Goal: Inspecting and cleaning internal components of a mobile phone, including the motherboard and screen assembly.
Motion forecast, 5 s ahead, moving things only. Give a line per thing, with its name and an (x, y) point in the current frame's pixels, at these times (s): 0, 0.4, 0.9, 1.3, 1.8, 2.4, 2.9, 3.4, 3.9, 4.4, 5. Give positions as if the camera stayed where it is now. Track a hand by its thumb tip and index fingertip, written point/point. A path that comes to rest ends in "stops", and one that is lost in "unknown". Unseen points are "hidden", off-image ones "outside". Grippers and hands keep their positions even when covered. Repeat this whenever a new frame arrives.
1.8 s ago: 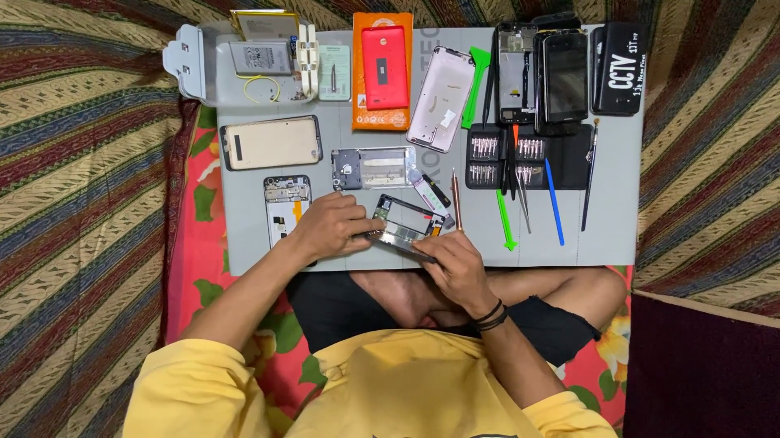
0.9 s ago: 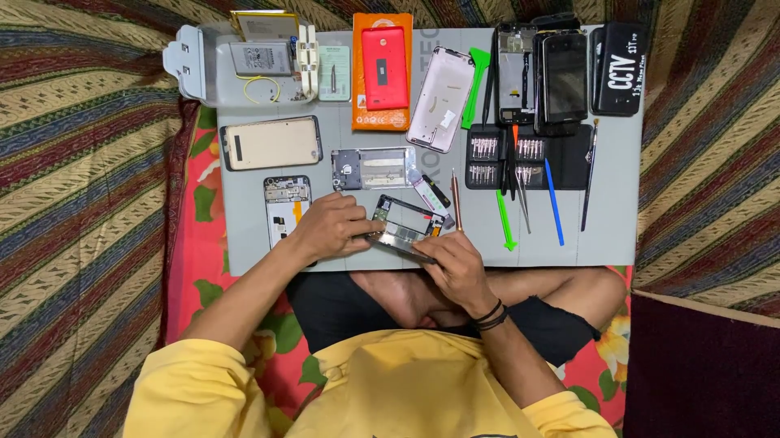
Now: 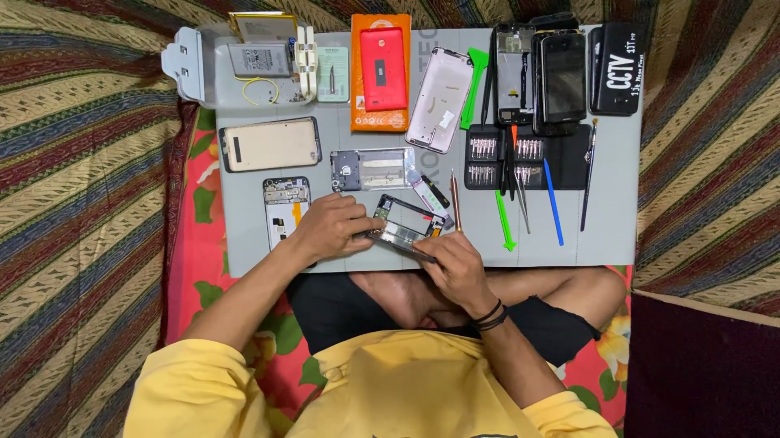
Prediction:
black phone frame with screen assembly: (406, 227) (406, 227) (406, 227) (406, 226) (407, 225) (407, 225) (406, 228) (402, 234) (400, 233) (403, 237) (465, 312)
left hand: (378, 235)/(379, 224) (378, 236)/(378, 224) (378, 235)/(379, 224) (378, 233)/(381, 222) (379, 235)/(376, 223) (379, 233)/(377, 222) (372, 240)/(379, 227) (368, 246)/(380, 237) (365, 243)/(377, 237) (367, 245)/(379, 243) (388, 308)/(410, 298)
right hand: (420, 251)/(412, 243) (421, 251)/(412, 244) (421, 251)/(412, 244) (420, 250)/(411, 243) (420, 250)/(412, 243) (420, 250)/(411, 244) (419, 254)/(412, 244) (418, 263)/(411, 247) (426, 234)/(445, 205) (428, 239)/(440, 221) (530, 282)/(541, 261)

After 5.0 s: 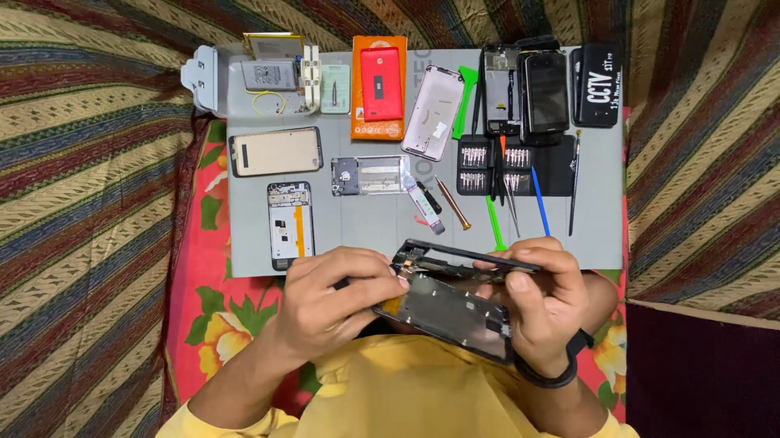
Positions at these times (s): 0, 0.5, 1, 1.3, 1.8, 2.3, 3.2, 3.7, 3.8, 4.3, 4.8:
black phone frame with screen assembly: (453, 301) (468, 294) (470, 300) (478, 298) (481, 297) (480, 294) (483, 301) (483, 305) (483, 306) (478, 303) (471, 300)
left hand: (383, 296)/(402, 283) (397, 300)/(415, 288) (401, 298)/(417, 289) (379, 290)/(390, 250) (416, 285)/(438, 261) (417, 287)/(433, 264) (423, 288)/(456, 252) (423, 297)/(451, 252) (426, 297)/(450, 253) (421, 294)/(442, 257) (420, 290)/(432, 258)
right hand: (514, 276)/(524, 256) (526, 296)/(513, 279) (518, 333)/(505, 307) (536, 335)/(515, 308) (535, 326)/(515, 298) (530, 336)/(517, 304) (530, 346)/(519, 312) (522, 340)/(521, 315) (515, 340)/(520, 318) (522, 348)/(516, 317) (511, 346)/(506, 315)

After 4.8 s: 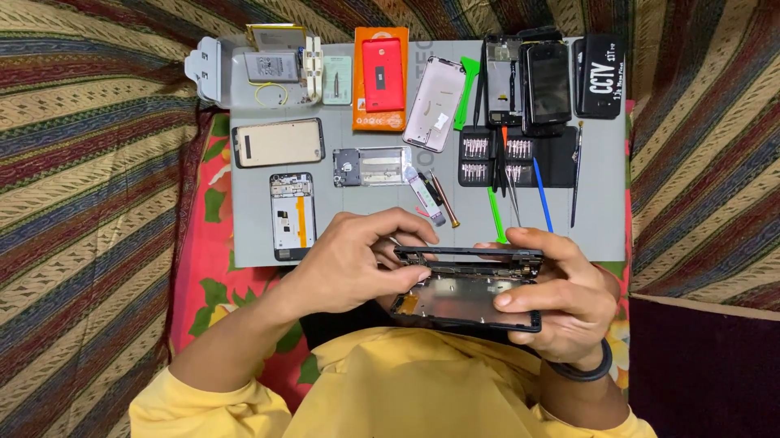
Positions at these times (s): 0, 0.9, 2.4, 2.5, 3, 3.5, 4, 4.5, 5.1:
black phone frame with screen assembly: (467, 288) (467, 300) (463, 299) (464, 299) (487, 294) (483, 302) (471, 293) (471, 284) (464, 278)
left hand: (416, 279)/(428, 246) (415, 281)/(421, 244) (416, 275)/(415, 242) (416, 275)/(415, 244) (394, 280)/(430, 236) (425, 340)/(424, 209) (430, 319)/(428, 215) (438, 315)/(424, 218) (437, 306)/(430, 221)
right hand: (507, 334)/(502, 304) (483, 335)/(502, 320) (478, 338)/(496, 322) (478, 335)/(496, 322) (513, 321)/(524, 309) (506, 330)/(522, 324) (513, 348)/(513, 323) (497, 326)/(523, 313) (507, 321)/(540, 315)

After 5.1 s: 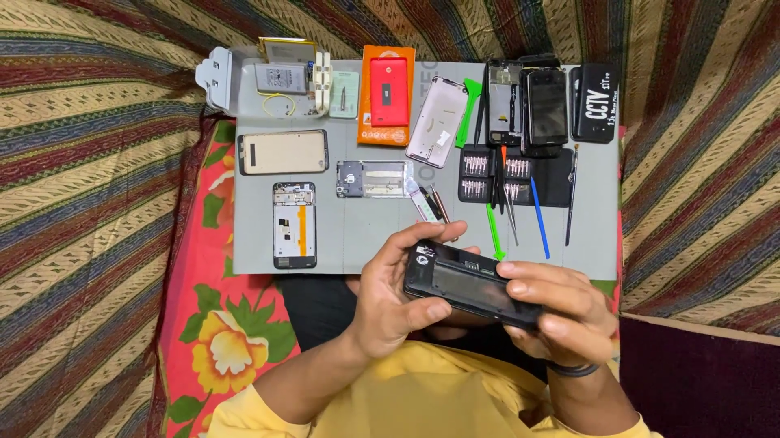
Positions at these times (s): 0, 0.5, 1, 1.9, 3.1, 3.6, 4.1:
black phone frame with screen assembly: (473, 285) (472, 263) (454, 221) (434, 224) (445, 252) stops
left hand: (447, 311)/(441, 229) (453, 296)/(439, 216) (432, 226)/(419, 173) (418, 240)/(415, 174) (408, 251)/(409, 236) (414, 259)/(411, 243) (415, 264)/(411, 246)
right hand: (512, 328)/(546, 322) (502, 311)/(510, 278) (477, 244)/(482, 236) (504, 232)/(483, 207) (476, 262)/(478, 244) stops

